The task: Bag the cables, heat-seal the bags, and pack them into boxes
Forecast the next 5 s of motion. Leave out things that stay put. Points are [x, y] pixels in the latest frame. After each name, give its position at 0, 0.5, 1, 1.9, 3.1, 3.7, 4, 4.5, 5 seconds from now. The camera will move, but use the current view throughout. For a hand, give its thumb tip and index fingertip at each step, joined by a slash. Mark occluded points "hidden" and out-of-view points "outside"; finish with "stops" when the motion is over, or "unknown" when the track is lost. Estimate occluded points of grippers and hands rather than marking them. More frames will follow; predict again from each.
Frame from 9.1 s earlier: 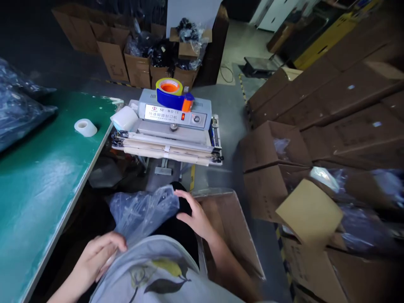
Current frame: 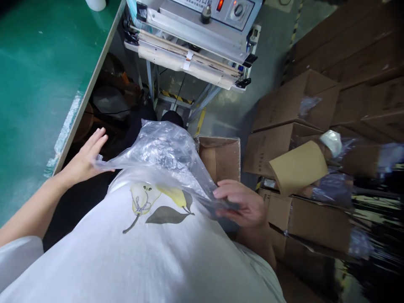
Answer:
clear plastic bag of cables: [161, 157] [164, 157] [173, 143] [177, 132] [181, 131] [170, 130] [172, 126] [181, 95] [180, 94]
left hand: [113, 172]/[105, 137] [130, 157]/[128, 156] [123, 140]/[130, 139] [118, 94]/[114, 98] [149, 106]/[146, 110] [132, 103]/[135, 116] [138, 101]/[135, 115] [146, 53]/[149, 62] [145, 50]/[150, 57]
right hand: [215, 209]/[219, 192] [205, 176]/[194, 171] [214, 152]/[209, 155] [210, 133]/[207, 139] [219, 135]/[210, 143] [214, 131]/[205, 142] [220, 125]/[210, 136] [239, 80]/[226, 95] [239, 69]/[230, 84]

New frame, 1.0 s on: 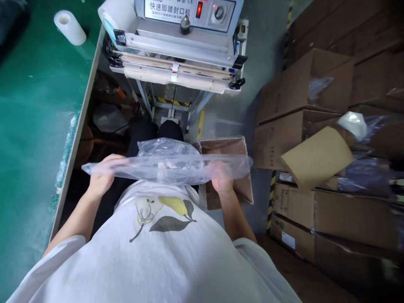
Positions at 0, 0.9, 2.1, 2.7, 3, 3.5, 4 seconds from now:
clear plastic bag of cables: [169, 162] [172, 151] [177, 146] [166, 147] [167, 142] [172, 110] [171, 108]
left hand: [116, 171]/[125, 165] [106, 124]/[105, 127] [142, 126]/[139, 130] [123, 127]/[130, 136] [129, 123]/[130, 136] [130, 76]/[135, 84] [130, 71]/[136, 77]
right hand: [214, 164]/[210, 167] [207, 145]/[205, 151] [218, 144]/[210, 152] [212, 141]/[205, 151] [217, 134]/[208, 145] [230, 85]/[219, 101] [229, 73]/[222, 90]

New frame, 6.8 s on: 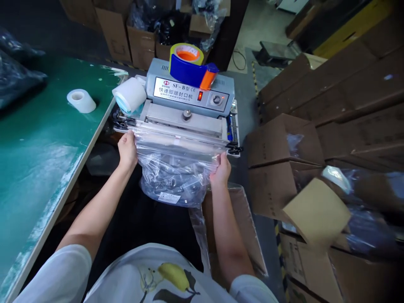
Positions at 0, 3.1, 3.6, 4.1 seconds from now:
clear plastic bag of cables: [173, 171] hidden hidden [185, 227]
heat sealer dial knob: [217, 99] [220, 98] [229, 96] hidden
right hand: [224, 150]/[218, 155] [215, 104]/[219, 98] [234, 122]/[236, 111] [185, 254]/[199, 237]

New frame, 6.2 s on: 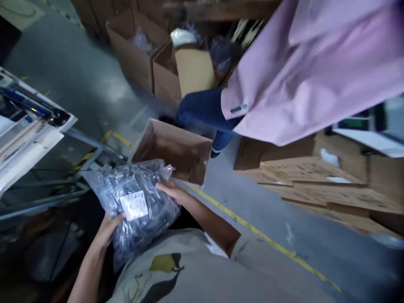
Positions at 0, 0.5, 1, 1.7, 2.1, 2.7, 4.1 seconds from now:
clear plastic bag of cables: [134, 206] [165, 153] [164, 150] [166, 156] [166, 156] [165, 156] [169, 156]
left hand: [127, 215]/[120, 199] [160, 149]/[157, 144] [160, 149]/[157, 145] [162, 163]/[162, 152] [162, 162]/[162, 151] [169, 156]/[169, 151] [172, 154]/[172, 149]
right hand: [159, 186]/[155, 181] [182, 154]/[181, 156] [174, 156]/[179, 156] [164, 159]/[167, 155] [166, 158]/[168, 157] [170, 156]/[173, 156] [177, 156]/[183, 156]

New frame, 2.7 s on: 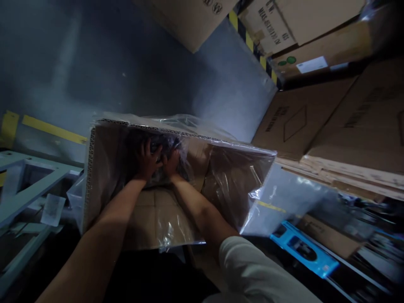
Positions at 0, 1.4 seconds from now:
right hand: [162, 153]/[167, 149] [177, 155]/[185, 151]

